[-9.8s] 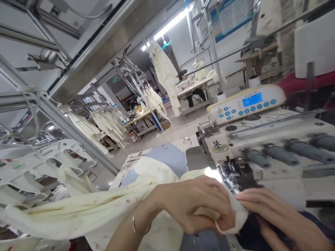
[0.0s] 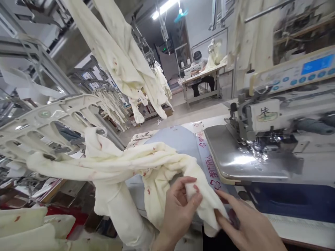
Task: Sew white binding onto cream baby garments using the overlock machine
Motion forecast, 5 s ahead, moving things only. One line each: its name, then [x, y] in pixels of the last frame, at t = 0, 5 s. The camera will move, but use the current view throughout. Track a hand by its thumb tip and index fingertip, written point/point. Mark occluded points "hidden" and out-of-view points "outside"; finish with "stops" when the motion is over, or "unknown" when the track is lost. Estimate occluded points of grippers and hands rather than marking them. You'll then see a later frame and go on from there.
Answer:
cream baby garment: [144, 167] [163, 169]
left hand: [200, 193]/[193, 181] [279, 195]/[275, 184]

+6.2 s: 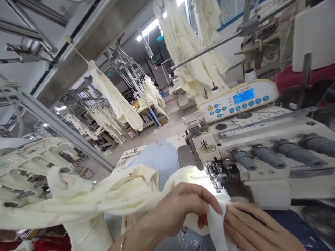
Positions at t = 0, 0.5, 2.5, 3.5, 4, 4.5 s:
cream baby garment: [128, 195] [128, 195] [114, 192] [121, 199] [127, 194] [117, 196]
white binding strip: [218, 222] [219, 201] [213, 194] [230, 208] [228, 204] [227, 198]
left hand: [214, 215]/[221, 214] [209, 181]/[210, 188] [197, 214]/[196, 210] [202, 210]/[225, 211] [202, 194]/[207, 192] [204, 205]/[225, 217]
right hand: [237, 240]/[216, 222] [246, 237]/[223, 215] [234, 217]/[222, 202] [237, 244]/[236, 246] unknown

